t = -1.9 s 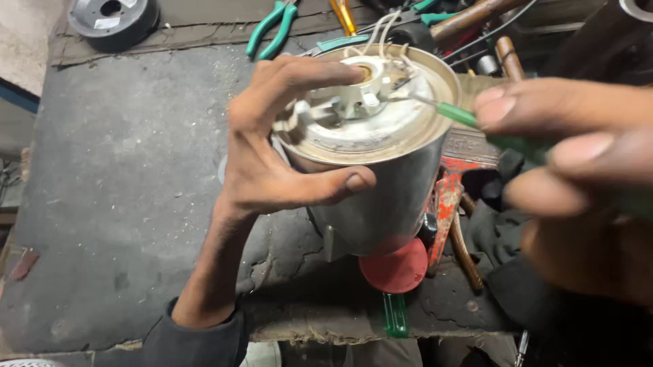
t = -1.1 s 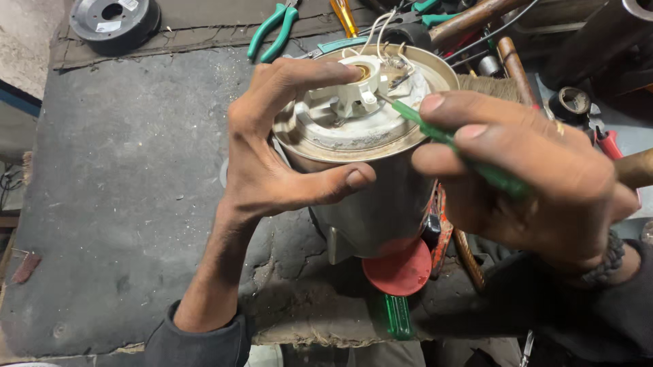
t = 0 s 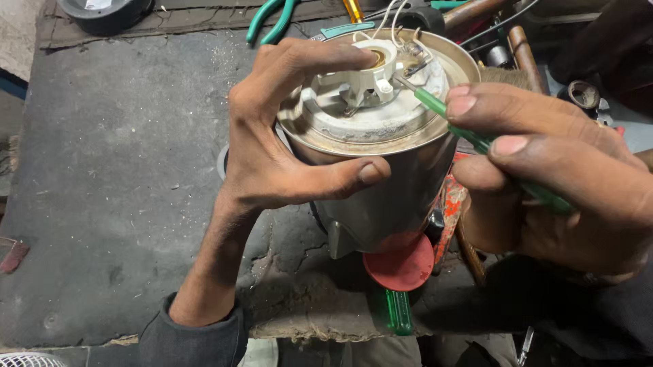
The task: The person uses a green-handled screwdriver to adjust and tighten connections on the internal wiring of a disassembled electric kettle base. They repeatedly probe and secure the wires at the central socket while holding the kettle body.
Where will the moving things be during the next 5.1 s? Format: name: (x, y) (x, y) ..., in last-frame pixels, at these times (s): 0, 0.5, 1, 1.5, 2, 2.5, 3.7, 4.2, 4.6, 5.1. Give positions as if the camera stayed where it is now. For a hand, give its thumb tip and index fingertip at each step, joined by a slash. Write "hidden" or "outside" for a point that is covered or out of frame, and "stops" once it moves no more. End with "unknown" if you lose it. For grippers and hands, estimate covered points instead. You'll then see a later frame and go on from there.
steel electric kettle body: (377, 141) (378, 144) (380, 143) (378, 140) (377, 136) (378, 133) (386, 128) (394, 132) stops
green-handled tester screwdriver: (482, 143) (481, 141) (503, 129) (504, 115) (526, 71) (536, 62) (502, 121) (506, 126) (535, 112) (533, 118)
left hand: (377, 171)/(355, 70) (381, 175)/(359, 73) (384, 172)/(359, 74) (380, 171)/(358, 73) (377, 168)/(354, 68) (379, 167)/(355, 63) (388, 165)/(364, 58) (393, 164)/(369, 57) (393, 165)/(373, 58) (391, 166)/(374, 50)
right hand: (463, 157)/(530, 139) (472, 156)/(533, 135) (493, 145)/(539, 117) (500, 107)/(518, 98) (498, 52)/(500, 78) (493, 68)/(498, 80) (488, 132)/(543, 90) (505, 139)/(541, 113) (511, 115)/(508, 61) (491, 161)/(501, 123)

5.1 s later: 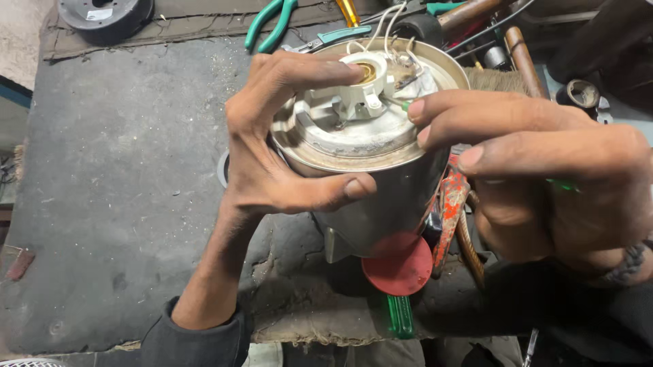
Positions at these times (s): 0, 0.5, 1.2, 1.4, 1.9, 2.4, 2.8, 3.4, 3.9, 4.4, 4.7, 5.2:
steel electric kettle body: (369, 151) (366, 151) (359, 152) (360, 153) (357, 155) (360, 151) (361, 153) (363, 156) (363, 156) (375, 165) (377, 170) (376, 175)
green-handled tester screwdriver: (480, 144) (454, 137) (403, 120) (411, 116) (401, 125) (494, 135) (471, 157) (456, 160) (457, 157) (533, 154) (553, 155) (501, 178)
left hand: (365, 181)/(345, 75) (368, 182)/(345, 78) (362, 180)/(340, 85) (363, 179)/(341, 86) (361, 180)/(335, 84) (361, 183)/(341, 81) (364, 181)/(340, 85) (366, 180)/(341, 87) (365, 182)/(343, 86) (370, 194)/(349, 94) (371, 199)/(349, 94) (373, 201)/(351, 97)
right hand: (448, 180)/(449, 149) (509, 158)/(462, 138) (442, 150)/(485, 116) (455, 165)/(464, 136) (439, 154)/(468, 129) (456, 162)/(494, 136) (456, 176)/(490, 152) (443, 178)/(484, 161) (438, 161)/(477, 133) (507, 155)/(614, 125) (541, 169)/(627, 140) (483, 189)/(533, 160)

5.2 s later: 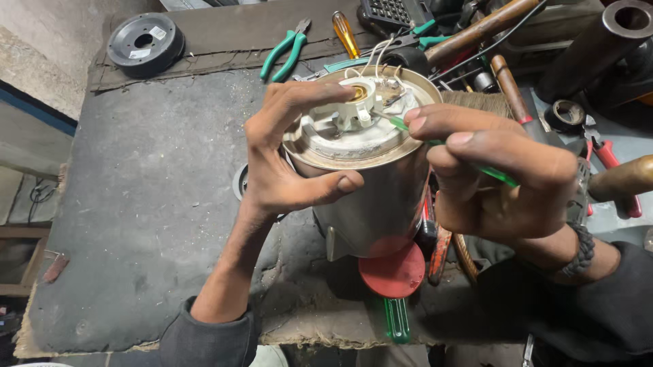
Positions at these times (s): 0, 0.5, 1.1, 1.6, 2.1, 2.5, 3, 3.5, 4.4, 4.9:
steel electric kettle body: (362, 161) (360, 161) (358, 158) (355, 158) (352, 158) (350, 154) (351, 151) stops
green-handled tester screwdriver: (449, 149) (424, 145) (433, 150) (423, 149) (382, 119) (379, 117) (381, 115) (384, 113) (433, 150) (387, 119)
left hand: (360, 182)/(340, 100) (358, 182)/(338, 101) (355, 179)/(335, 98) (354, 179)/(334, 97) (353, 179)/(333, 96) (353, 177)/(330, 95) (345, 175)/(328, 91) (346, 173)/(327, 93) (355, 176)/(332, 92) (354, 177)/(334, 92)
right hand: (439, 160)/(469, 131) (405, 146)/(426, 126) (422, 161)/(462, 140) (418, 152)/(449, 139) (422, 158)/(430, 143) (420, 165)/(435, 148) (427, 161)/(445, 153) (437, 157)/(452, 154) (437, 150)/(468, 136) (432, 175)/(461, 163)

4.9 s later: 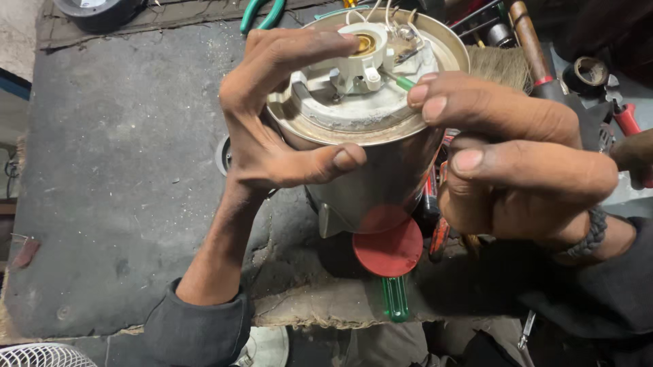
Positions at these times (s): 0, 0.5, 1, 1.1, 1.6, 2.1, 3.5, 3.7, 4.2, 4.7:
steel electric kettle body: (365, 124) (364, 124) (369, 133) (373, 133) (373, 133) (343, 114) (303, 57) (311, 57) (302, 62) (349, 71)
green-handled tester screwdriver: (408, 86) (405, 85) (415, 91) (467, 124) (584, 129) (649, 42) (458, 69) (447, 76) (466, 52) outside
left hand: (361, 155)/(339, 51) (360, 154)/(340, 49) (363, 164)/(339, 51) (372, 167)/(334, 35) (361, 177)/(279, 8) (314, 157)/outside (349, 120)/(197, 11) (361, 127)/(200, 8) (354, 144)/(190, 32) (375, 158)/(233, 29)
right hand: (459, 154)/(499, 141) (446, 160)/(485, 151) (472, 161)/(513, 144) (485, 155)/(537, 135) (567, 140)/outside outside (443, 73)/(439, 52) (430, 85)/(428, 64) (436, 64)/(442, 47) outside

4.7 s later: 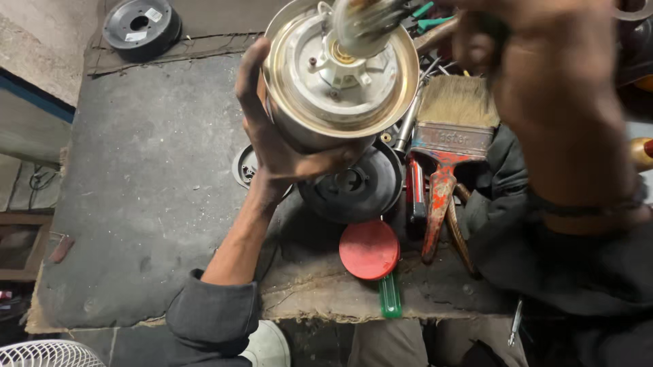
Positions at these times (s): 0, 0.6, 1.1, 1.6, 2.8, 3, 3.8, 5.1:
steel electric kettle body: (337, 82) (352, 80) (352, 78) (358, 82) (361, 82) (359, 84) (351, 116) (331, 127)
green-handled tester screwdriver: (492, 31) (465, 30) (474, 0) (468, 36) hidden hidden (453, 78) (424, 99)
white round power connector with wires: (364, 24) (374, 45) (368, 46) (386, 57) hidden hidden (375, 94) (352, 102)
left hand: (359, 150)/(255, 52) (368, 164)/(272, 50) (366, 161)/(271, 48) (371, 165)/(287, 48) (285, 70)/(304, 50) (282, 68)/(299, 59) (293, 73)/(315, 60) (305, 87)/(313, 65)
right hand: outside/(460, 22) (435, 9)/(425, 17) (413, 3)/(427, 9) (402, 83)/(387, 26) unknown

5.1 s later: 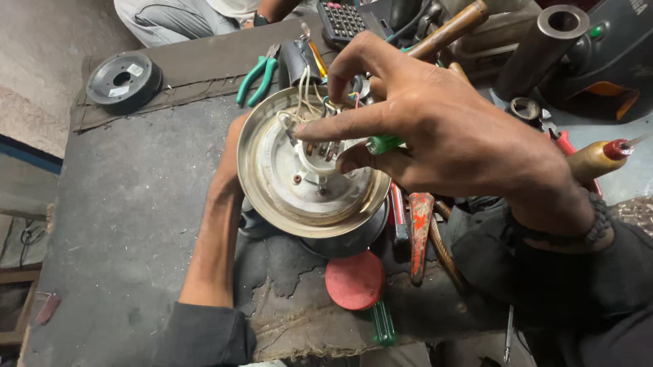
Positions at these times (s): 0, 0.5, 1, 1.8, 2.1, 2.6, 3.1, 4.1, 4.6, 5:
steel electric kettle body: (313, 163) (315, 160) (317, 159) (323, 155) (324, 154) (319, 158) (317, 159) (315, 158) (316, 155) (320, 156)
green-handled tester screwdriver: (386, 144) (387, 139) (377, 145) (405, 114) (429, 98) (387, 137) (382, 144) (377, 148) (384, 132) (440, 91)
white round power connector with wires: (320, 152) (322, 151) (327, 144) (338, 131) (340, 117) (327, 141) (320, 145) (321, 145) (323, 142) (336, 104)
left hand: (284, 129)/(290, 108) (284, 129)/(290, 115) (286, 129)/(291, 112) (286, 135)/(286, 117) (286, 132)/(287, 110) (289, 135)/(289, 104) (284, 124)/(287, 107) (281, 131)/(283, 120) (281, 135)/(283, 127) (284, 132)/(285, 121)
right hand: (347, 174)/(300, 140) (352, 167)/(301, 138) (329, 174)/(332, 118) (354, 144)/(357, 106) (347, 137)/(341, 95) (338, 170)/(336, 121) (330, 175)/(327, 122) (330, 173)/(328, 128) (333, 159)/(331, 112) (320, 133)/(306, 70)

